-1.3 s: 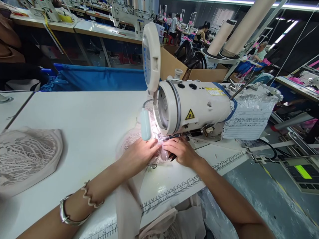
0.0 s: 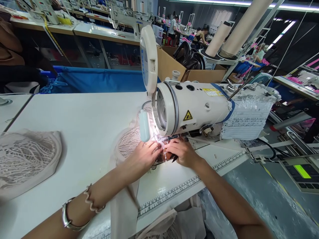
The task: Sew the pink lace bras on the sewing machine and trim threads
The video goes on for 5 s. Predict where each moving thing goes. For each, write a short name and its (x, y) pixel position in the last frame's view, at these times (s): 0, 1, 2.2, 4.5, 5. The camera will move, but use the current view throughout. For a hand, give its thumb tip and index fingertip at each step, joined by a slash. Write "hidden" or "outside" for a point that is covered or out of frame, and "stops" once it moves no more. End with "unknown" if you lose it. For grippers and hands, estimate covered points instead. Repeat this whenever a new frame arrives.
pink lace bra: (135, 147) (127, 129) (137, 123) stops
pink lace bra: (26, 163) (26, 163) (145, 188) (127, 176) (147, 177)
black thread snips: (174, 158) (172, 156) hidden (152, 194) (168, 180)
left hand: (152, 153)/(162, 150) (139, 140)/(141, 133) (42, 169)/(51, 151) unknown
right hand: (169, 149)/(165, 153) (177, 149)/(168, 155) outside (141, 199)/(151, 207) (170, 182)/(165, 183)

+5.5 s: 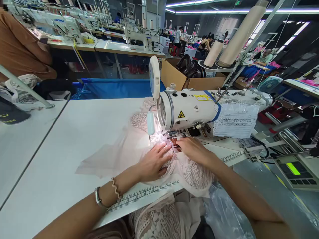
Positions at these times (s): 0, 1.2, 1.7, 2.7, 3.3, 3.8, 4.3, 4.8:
pink lace bra: (168, 166) (168, 168) (168, 168) (170, 167) (166, 162) (165, 165) (166, 159) (166, 155)
black thread snips: (177, 147) (167, 149) (167, 150) (170, 148) (165, 146) (177, 162) (173, 153) (173, 150)
left hand: (168, 168)/(175, 157) (168, 158)/(164, 150) (167, 157)/(165, 143) (164, 161)/(168, 152) (154, 151)/(162, 152) unknown
right hand: (178, 147)/(179, 152) (168, 145)/(164, 143) (169, 147)/(163, 140) (172, 147)/(168, 144) (168, 143)/(165, 145) (174, 158)/(176, 161) (178, 153)/(166, 142) (175, 149)/(165, 142)

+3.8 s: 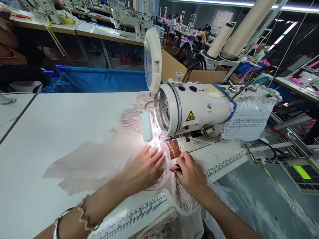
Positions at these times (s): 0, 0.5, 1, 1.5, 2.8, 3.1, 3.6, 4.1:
pink lace bra: (134, 117) (134, 117) (134, 117) (134, 117) (134, 117) (134, 117) (134, 117) (115, 115)
pink lace bra: (164, 174) (165, 167) (165, 162) (165, 159) (164, 157) (164, 155) (162, 151) (163, 150)
black thread snips: (178, 169) (173, 157) (172, 154) hidden (178, 156) (177, 155) (175, 150) (170, 180)
right hand: (174, 164)/(177, 166) (178, 157)/(164, 144) (175, 152)/(163, 144) unknown

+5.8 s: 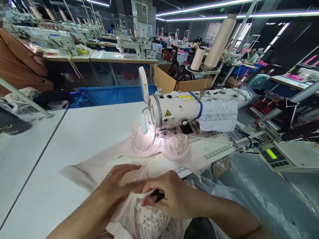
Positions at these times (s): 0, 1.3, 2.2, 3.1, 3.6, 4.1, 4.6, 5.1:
pink lace bra: (147, 216) (169, 224) (206, 214) (169, 202) (171, 201) (169, 197) (173, 199) (176, 210)
black thread snips: (157, 195) (192, 167) (291, 200) (191, 191) (217, 180) (219, 176) (224, 171) (217, 181)
left hand: (125, 198)/(139, 202) (131, 191)/(121, 206) (158, 176)/(158, 169) (170, 186)/(169, 189) (161, 186)/(158, 189) (161, 183)/(158, 186) (163, 183)/(160, 186) (197, 186)/(195, 195)
right hand: (145, 205)/(144, 204) (189, 173)/(196, 180) (262, 218)/(257, 223) (188, 179)/(183, 184) (204, 184)/(205, 185) (204, 170)/(213, 177) (208, 170)/(211, 174) (199, 188)/(202, 179)

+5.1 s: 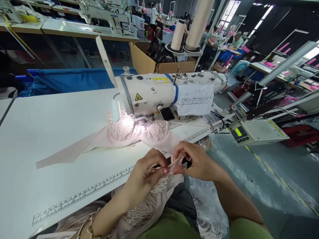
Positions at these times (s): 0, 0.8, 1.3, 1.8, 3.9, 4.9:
pink lace bra: (157, 189) (159, 187) (162, 187) (161, 187) (138, 191) (132, 180)
black thread snips: (187, 160) (192, 151) (191, 159) (176, 158) (157, 171) (151, 132)
left hand: (169, 167)/(166, 174) (168, 164)/(161, 173) (175, 160)/(174, 167) (174, 159)/(175, 162) (128, 167)/(134, 162) (125, 138)/(137, 131)
right hand: (170, 168)/(175, 160) (179, 154)/(184, 155) (177, 158)/(177, 158) (177, 157)/(173, 157) (164, 168)/(163, 171) (154, 128)/(142, 129)

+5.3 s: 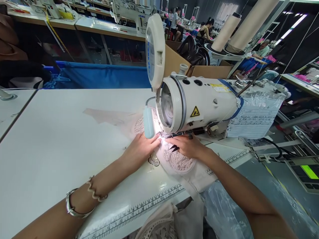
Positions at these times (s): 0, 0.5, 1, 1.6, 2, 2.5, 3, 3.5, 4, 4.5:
pink lace bra: (164, 147) (168, 151) (165, 153) (162, 155) (158, 155) (152, 152) (149, 150) (146, 149) (142, 147) (139, 145)
black thread snips: (174, 148) (177, 145) (174, 148) (178, 148) (176, 152) (174, 155) (174, 155) (175, 155) (175, 155) (178, 156)
left hand: (146, 143)/(158, 143) (165, 159)/(165, 146) (151, 147)/(162, 142) (161, 157)/(167, 156) (158, 151)/(161, 156) (155, 149)/(162, 149) (157, 149)/(161, 146) (161, 153)/(159, 146) (157, 150)/(159, 148) (155, 152)/(166, 148)
right hand: (180, 144)/(166, 141) (178, 144)/(170, 141) (178, 146)/(164, 141) (178, 146)/(167, 142) (177, 144)/(166, 143) (175, 144)/(165, 145) (175, 144)/(164, 145) (176, 144)/(166, 146) (176, 145)/(168, 149) (172, 148)/(168, 150)

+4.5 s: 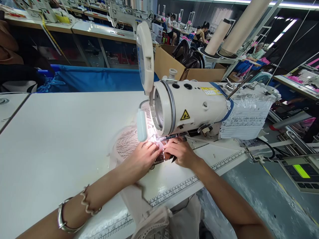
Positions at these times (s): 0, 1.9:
pink lace bra: (134, 149) (124, 132)
left hand: (150, 155)/(161, 150) (144, 137)/(146, 130)

